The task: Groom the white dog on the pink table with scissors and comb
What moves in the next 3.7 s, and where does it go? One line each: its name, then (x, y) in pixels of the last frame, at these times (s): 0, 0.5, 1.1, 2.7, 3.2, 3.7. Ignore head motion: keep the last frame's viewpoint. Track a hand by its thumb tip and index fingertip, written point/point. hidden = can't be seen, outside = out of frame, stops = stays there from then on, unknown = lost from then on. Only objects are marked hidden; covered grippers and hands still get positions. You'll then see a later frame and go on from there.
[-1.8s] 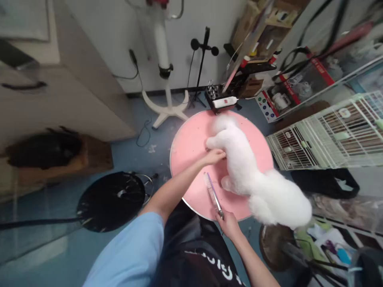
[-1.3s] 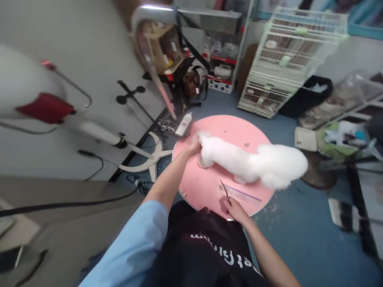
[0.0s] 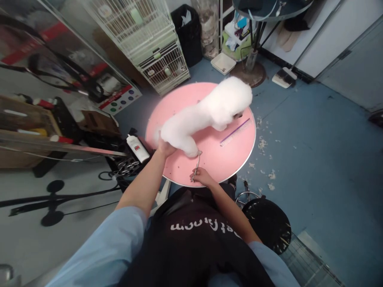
curved metal grooming scissors: (196, 168) (193, 167) (185, 167) (207, 168) hidden hidden
purple grooming comb: (235, 132) (235, 132) (235, 132) (235, 132) (211, 150) (185, 168)
right hand: (190, 178)/(194, 172) (184, 177)/(189, 171) (174, 176)/(179, 171) (214, 173)/(213, 171) unknown

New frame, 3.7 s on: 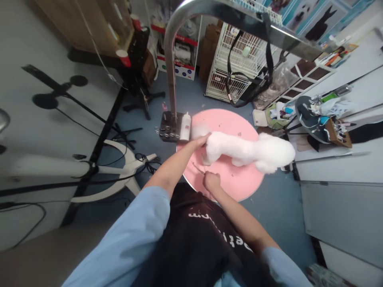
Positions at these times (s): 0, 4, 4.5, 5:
curved metal grooming scissors: hidden hidden (279, 143) (280, 126)
purple grooming comb: (199, 169) (236, 173) stops
trimmed white dog: (245, 150) (234, 136) (240, 136) (253, 130)
left hand: (211, 133)/(214, 139) (209, 130)/(214, 131) (216, 133)/(214, 138) (271, 134)/(268, 134)

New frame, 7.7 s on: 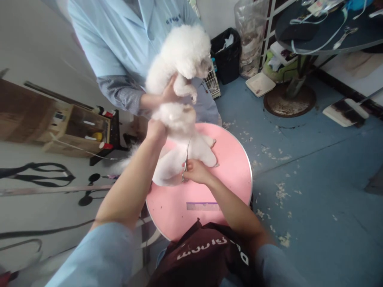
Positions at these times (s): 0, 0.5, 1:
curved metal grooming scissors: (186, 162) (176, 173) (175, 172)
right hand: (181, 175)/(182, 169) (168, 188)/(170, 180) (171, 189)/(172, 181)

